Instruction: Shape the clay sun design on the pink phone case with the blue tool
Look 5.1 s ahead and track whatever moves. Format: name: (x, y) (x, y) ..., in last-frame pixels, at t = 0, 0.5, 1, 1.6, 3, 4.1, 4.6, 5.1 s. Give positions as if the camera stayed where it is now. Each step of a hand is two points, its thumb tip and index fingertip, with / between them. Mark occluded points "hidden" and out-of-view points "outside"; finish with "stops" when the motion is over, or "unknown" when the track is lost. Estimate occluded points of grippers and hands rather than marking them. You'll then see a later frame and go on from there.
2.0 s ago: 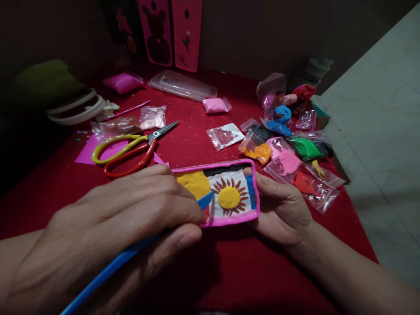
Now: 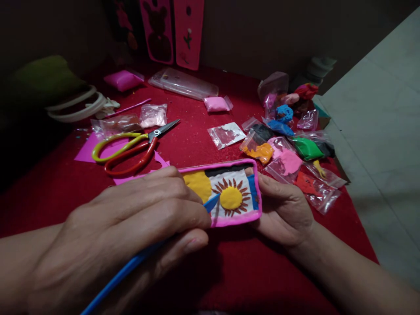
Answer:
blue sculpting tool: (148, 251) (131, 253) (142, 256) (142, 256) (144, 254) (135, 251) (133, 250) (131, 250)
left hand: (202, 236)/(211, 226) (192, 238)/(204, 230) (198, 239)/(208, 233) (199, 236)/(209, 233) (217, 313)/(206, 247) (187, 246)/(200, 228) (195, 229)/(202, 223) (194, 233)/(200, 225)

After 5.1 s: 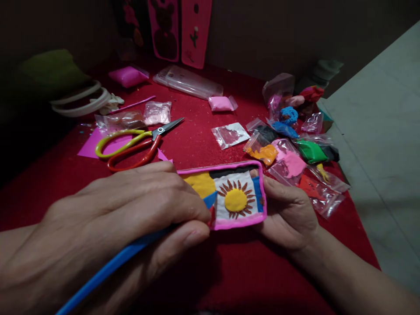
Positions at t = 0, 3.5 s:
pink phone case with clay sun design: (205, 194) (203, 226)
blue sculpting tool: (136, 247) (133, 176)
left hand: (200, 232)/(205, 225) (171, 171)/(190, 181)
right hand: (256, 180)/(244, 172) (256, 181)/(250, 180)

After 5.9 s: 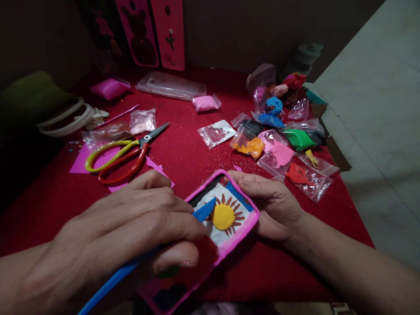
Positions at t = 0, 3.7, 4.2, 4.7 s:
pink phone case with clay sun design: (202, 242) (192, 246) (200, 261) (194, 285)
blue sculpting tool: (146, 256) hidden (173, 171) (155, 186)
right hand: (236, 184)/(238, 186) (235, 182)/(240, 187) (248, 180)/(246, 184) (234, 186)/(232, 191)

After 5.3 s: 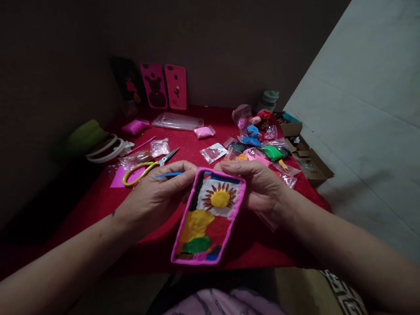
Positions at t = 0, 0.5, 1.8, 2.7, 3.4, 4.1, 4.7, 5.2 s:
pink phone case with clay sun design: (209, 216) (211, 192) (237, 201) (237, 203) (238, 203) (237, 204) (241, 207) (245, 208)
blue sculpting tool: (176, 174) (160, 164) (166, 193) (189, 210) (189, 207) (190, 211) (183, 202) (176, 192)
left hand: (202, 172)/(198, 178) (180, 150)/(188, 151) (192, 199)/(193, 185) (205, 219)/(221, 195) (213, 227)/(216, 208) (209, 208)/(210, 205) unknown
right hand: (219, 168)/(222, 171) (231, 168)/(228, 166) (236, 178)/(235, 179) (236, 180)/(242, 186) stops

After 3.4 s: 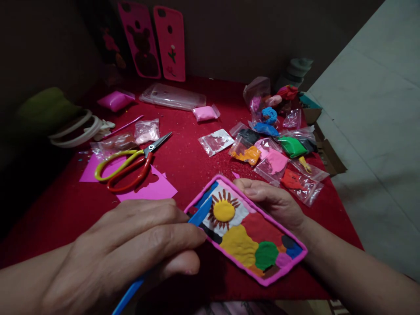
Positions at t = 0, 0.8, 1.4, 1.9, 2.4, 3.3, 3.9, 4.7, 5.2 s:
pink phone case with clay sun design: (245, 229) (245, 231) (251, 238) (256, 241) (257, 242) (256, 241) stops
blue sculpting tool: (161, 258) (165, 258) (144, 260) hidden (166, 256) (179, 266) (184, 264) (182, 266) (181, 266)
left hand: outside/(211, 254) (199, 257)/(203, 238) unknown

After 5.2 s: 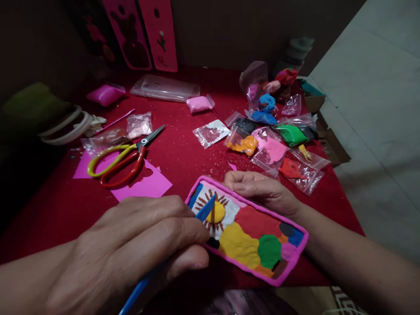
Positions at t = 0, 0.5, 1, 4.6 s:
blue sculpting tool: (163, 259) (151, 257) (152, 257) hidden
left hand: (197, 261)/(200, 237) (193, 258)/(190, 238) (197, 254)/(195, 244) unknown

